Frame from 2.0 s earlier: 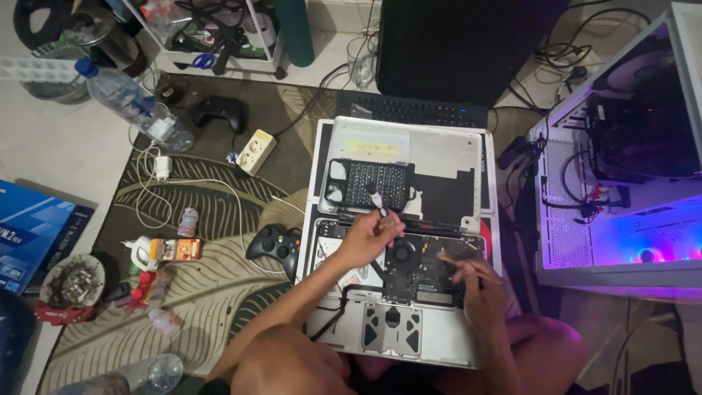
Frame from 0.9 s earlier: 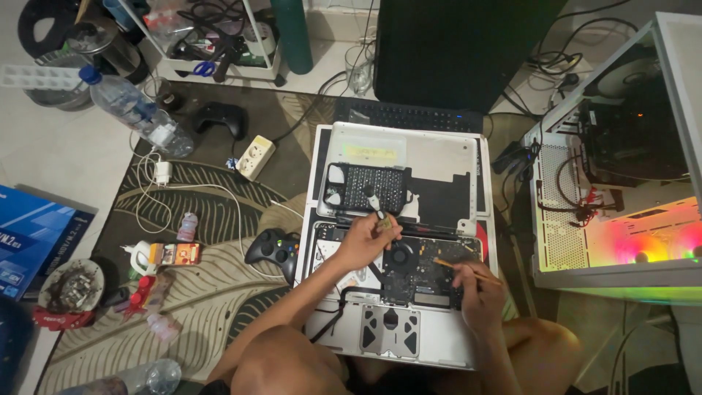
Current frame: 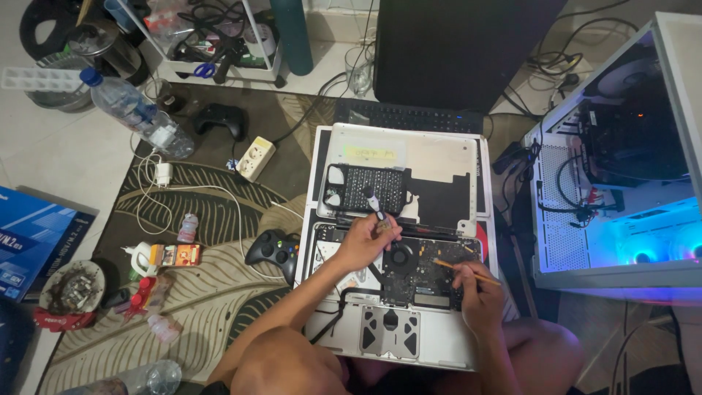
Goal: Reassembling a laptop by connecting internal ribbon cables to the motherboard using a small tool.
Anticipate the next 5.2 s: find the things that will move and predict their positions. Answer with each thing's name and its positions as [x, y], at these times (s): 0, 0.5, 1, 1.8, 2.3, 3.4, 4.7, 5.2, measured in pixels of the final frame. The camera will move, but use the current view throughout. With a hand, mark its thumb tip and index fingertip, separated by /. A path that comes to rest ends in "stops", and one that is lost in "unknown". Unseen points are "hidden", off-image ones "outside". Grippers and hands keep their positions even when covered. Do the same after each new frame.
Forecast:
small wooden-handled brush: [463, 271] [464, 271] [464, 272] [464, 269] [468, 264] [469, 267] [467, 266] [449, 268]
small crumpled tube: [380, 213] [380, 214] [380, 213] [373, 216] [363, 215] [362, 215] [365, 216] [370, 227]
left hand: [398, 231]/[397, 236] [398, 231]/[397, 236] [398, 232]/[397, 236] [392, 234]/[393, 233] [383, 233]/[384, 233] [384, 234]/[383, 233] [387, 231]/[387, 232] [394, 235]/[394, 236]
right hand: [466, 270]/[454, 269] [465, 270]/[455, 269] [467, 271]/[458, 269] [473, 268]/[461, 271] [478, 264]/[465, 269] [478, 263]/[464, 268] [475, 264]/[464, 280] [452, 263]/[442, 266]

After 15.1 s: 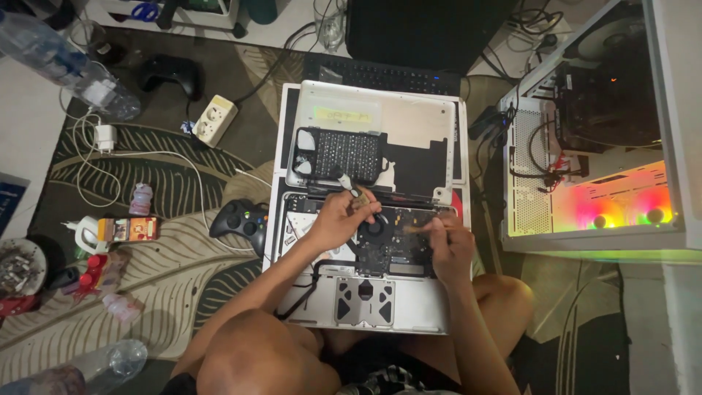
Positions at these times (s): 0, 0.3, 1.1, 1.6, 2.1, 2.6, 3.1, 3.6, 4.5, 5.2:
small wooden-handled brush: [429, 229] [430, 232] [429, 225] [430, 223] [431, 221] [422, 209] [415, 213] [438, 218] [457, 218] [461, 224]
right hand: [437, 221]/[425, 233] [437, 221]/[426, 232] [438, 219]/[426, 229] [436, 221]/[423, 233] [436, 221]/[424, 230] [421, 207]/[414, 216] [417, 209]/[408, 221] [446, 208]/[435, 222] [465, 212]/[448, 225] [469, 210]/[452, 225]

